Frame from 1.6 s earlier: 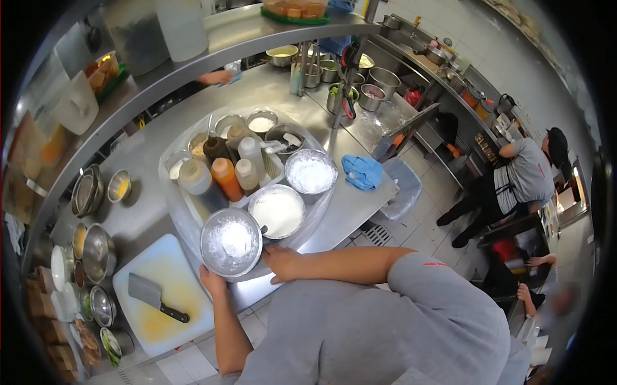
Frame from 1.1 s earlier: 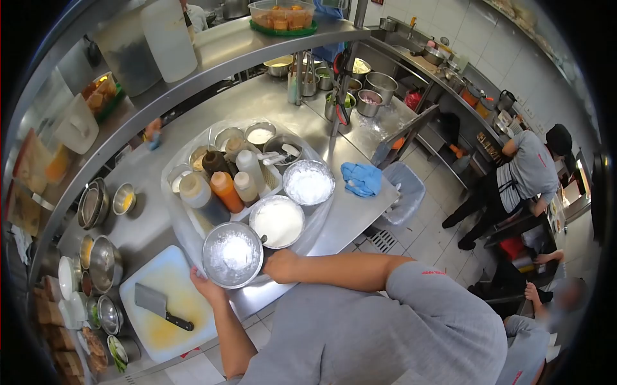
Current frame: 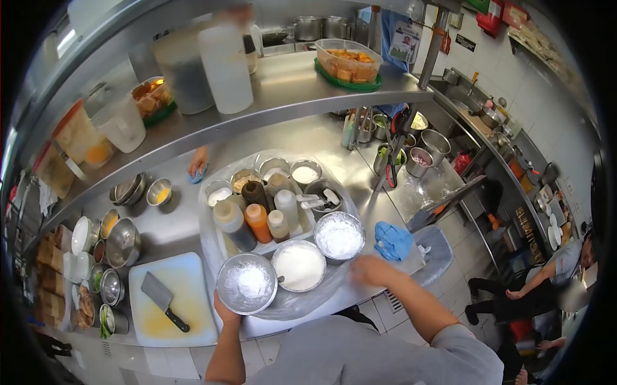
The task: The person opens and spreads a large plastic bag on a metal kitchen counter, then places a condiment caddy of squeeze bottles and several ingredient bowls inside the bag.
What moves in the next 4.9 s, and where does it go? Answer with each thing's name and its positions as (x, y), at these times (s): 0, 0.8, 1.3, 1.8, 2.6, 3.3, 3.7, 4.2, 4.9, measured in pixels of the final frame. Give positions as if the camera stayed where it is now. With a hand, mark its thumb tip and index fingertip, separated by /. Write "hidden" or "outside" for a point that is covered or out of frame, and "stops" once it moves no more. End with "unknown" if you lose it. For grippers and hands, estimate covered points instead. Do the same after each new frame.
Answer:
blue cleaning cloth: (393, 241) (381, 213) (372, 204) (371, 205) (359, 275) (361, 271) (362, 270) (360, 271) (441, 200)
left hand: (232, 287)/(226, 283) (221, 285)/(223, 281) (219, 290)/(220, 286) (225, 288)/(223, 286) (213, 186)/(210, 183) (199, 243)/(192, 218) (191, 237)/(188, 213) (256, 289)/(247, 261) (448, 216)/(442, 202)
right hand: (353, 276)/(353, 266) (376, 221)/(385, 205) (369, 208)/(375, 194) (368, 208)/(375, 194) (350, 277)/(364, 264) (354, 278)/(370, 267) (354, 280)/(369, 268) (360, 280)/(368, 272) (446, 328)/(450, 325)

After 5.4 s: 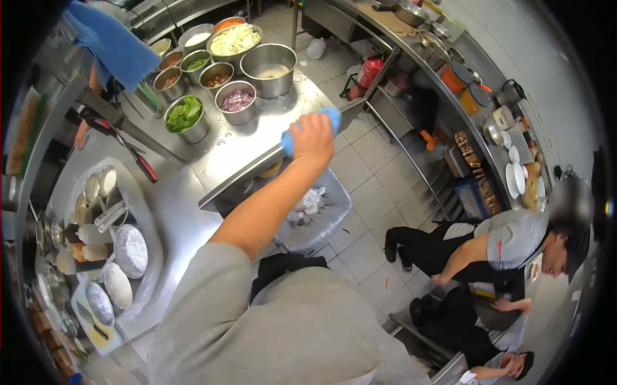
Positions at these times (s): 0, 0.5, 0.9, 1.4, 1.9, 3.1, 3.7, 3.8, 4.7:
blue cleaning cloth: (310, 130) (351, 106) (273, 131) (215, 166) (221, 180) (197, 243) stops
steel canister of dark brown pieces: (217, 78) (217, 78) (217, 78) (217, 78) (217, 78) (209, 88) (206, 87) stops
left hand: (322, 129)/(319, 119) (364, 107)/(366, 93) (313, 124)/(298, 113) (255, 140)/(239, 138) (246, 140)/(232, 142) (387, 132)/(392, 144) (394, 123)/(397, 130) (395, 122)/(398, 130) (392, 114)/(394, 122)
right hand: (363, 314)/(368, 312) (391, 211)/(391, 205) (418, 200)/(419, 198) (415, 191)/(415, 189) (383, 100)/(382, 98) (214, 78)/(210, 81) (188, 107)/(179, 106) (185, 112)/(177, 111) (200, 77)/(189, 72)

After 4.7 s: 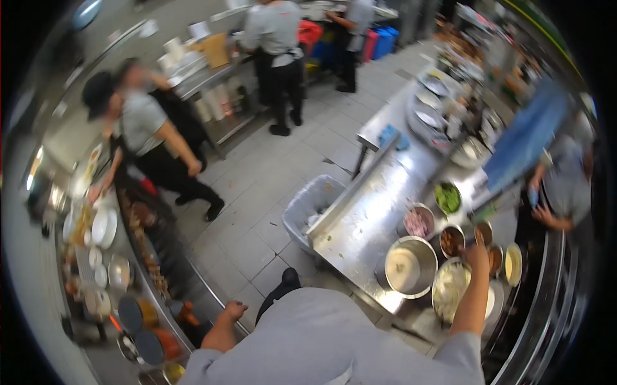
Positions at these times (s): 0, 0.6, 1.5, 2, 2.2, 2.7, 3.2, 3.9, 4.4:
steel canister of light brown chunks: (481, 235) (479, 232) (459, 180) (272, 143) (271, 125) (300, 86) (352, 82) (401, 76) (434, 60)
steel canister of dark brown pieces: (450, 242) (463, 245) (438, 226) (252, 176) (255, 153) (290, 103) (337, 93) (381, 81) (418, 64)
steel canister of orange-brown minced topping: (494, 259) (492, 257) (393, 202) (290, 154) (288, 133) (316, 93) (363, 96) (400, 91) (441, 72)
left hand: (249, 306)/(243, 302) (240, 313)/(239, 304) (212, 277)/(212, 279) (196, 224)/(198, 224) (199, 233)/(200, 237) (201, 201)/(201, 201) (240, 141)/(239, 143) (330, 82)/(330, 85) (373, 78)/(372, 80)
right hand: (459, 246)/(471, 250) (473, 243)/(481, 236) (452, 211)/(456, 196) (258, 153)/(261, 146) (260, 133)/(263, 127) (295, 89)/(298, 86) (344, 82)/(348, 80) (392, 74)/(396, 74) (427, 59)/(429, 56)

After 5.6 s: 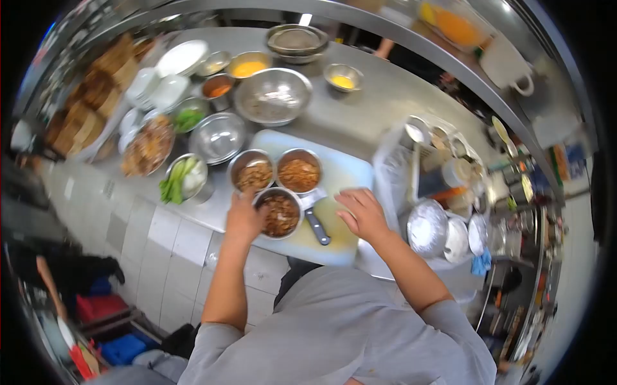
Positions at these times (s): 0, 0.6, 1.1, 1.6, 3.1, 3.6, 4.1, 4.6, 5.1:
steel canister of light brown chunks: (253, 173) (352, 137) (399, 159) (400, 142) (401, 150) stops
steel canister of dark brown pieces: (277, 213) (341, 204) (387, 183) (399, 174) (399, 185) (399, 185) (399, 185) (399, 185) hidden
steel canister of orange-brown minced topping: (299, 171) (299, 171) (299, 171) (299, 171) (299, 171) (299, 171) (303, 173) (400, 171) (403, 187)
left hand: (265, 205)/(255, 186) (331, 168)/(336, 157) (390, 168)/(388, 164) (393, 158)/(393, 144) (381, 154)/(374, 142) (390, 157)/(386, 138) (307, 161)/(297, 142) (390, 161)/(390, 148) (399, 170)/(392, 154)
right hand: (338, 212)/(339, 197) (405, 266)/(409, 261) (406, 268)/(412, 263) (404, 267)/(411, 261) (373, 203)/(377, 199) (374, 204)/(381, 193) (373, 235)/(391, 213) (379, 234)/(385, 215) (401, 262)/(404, 257)

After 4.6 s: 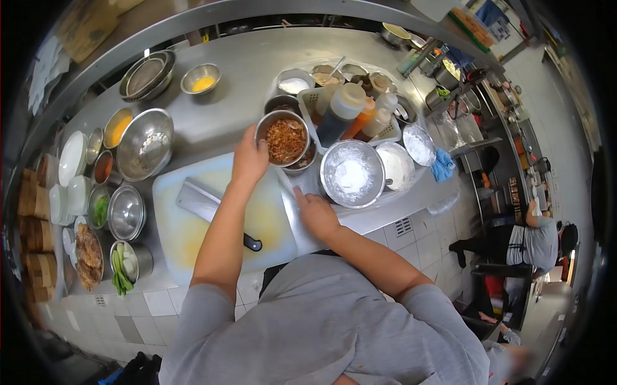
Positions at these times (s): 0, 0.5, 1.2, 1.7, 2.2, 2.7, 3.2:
plastic-lined tray of squeeze bottles and seasoning bowls: (347, 137) (347, 137) (347, 137) (349, 136) (347, 131) (349, 109) (355, 87)
steel canister of light brown chunks: (282, 107) (282, 107) (282, 107) (282, 107) (283, 106) (287, 86) (296, 65)
steel canister of orange-brown minced topping: (283, 139) (298, 151) (298, 151) (298, 151) (299, 135) (302, 107) (313, 78)
left hand: (261, 139)/(256, 126) (276, 142)/(262, 129) (276, 162)/(255, 152) (360, 203)/(331, 184) (358, 196)/(342, 170) (356, 167)/(344, 137) (370, 129)/(353, 103)
right hand: (304, 209)/(299, 187) (337, 228)/(337, 221) (380, 222)/(389, 209) (402, 191)/(418, 163) (398, 183)/(414, 162) (400, 156)/(415, 135) (403, 124)/(413, 105)

